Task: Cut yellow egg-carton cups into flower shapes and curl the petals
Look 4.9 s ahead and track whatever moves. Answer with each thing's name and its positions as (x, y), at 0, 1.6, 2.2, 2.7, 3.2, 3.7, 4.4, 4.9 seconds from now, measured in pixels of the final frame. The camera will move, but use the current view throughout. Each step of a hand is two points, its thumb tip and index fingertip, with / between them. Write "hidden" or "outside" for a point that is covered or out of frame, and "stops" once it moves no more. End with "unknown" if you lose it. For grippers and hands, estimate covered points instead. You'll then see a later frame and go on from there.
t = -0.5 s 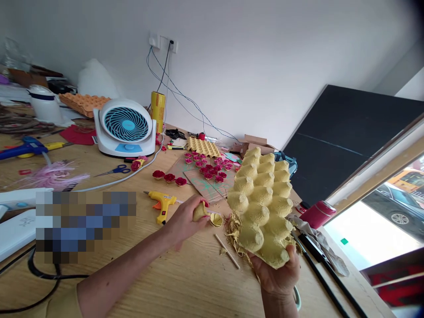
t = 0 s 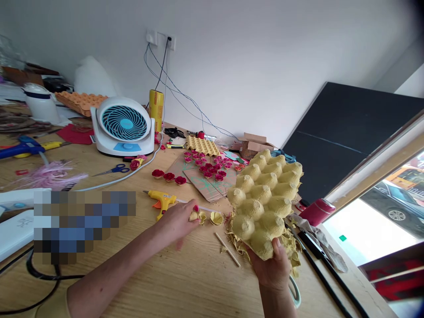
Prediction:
yellow egg-carton tray: (266, 201) (262, 206) (265, 212) (266, 213) (263, 212) (261, 212) (263, 211) (257, 195)
left hand: (197, 219)/(197, 212) (220, 228)/(218, 221) (217, 233)/(220, 229) (221, 237)/(222, 232) (221, 240)/(221, 238) (225, 244)/(224, 239) (227, 246)/(227, 233) (226, 233)/(220, 220)
right hand: (274, 235)/(259, 220) (254, 240)/(240, 216) (232, 239)/(238, 218) (234, 239)/(240, 219) (242, 236)/(247, 213) (251, 234)/(249, 212) (246, 233)/(246, 214) (241, 232)/(231, 224)

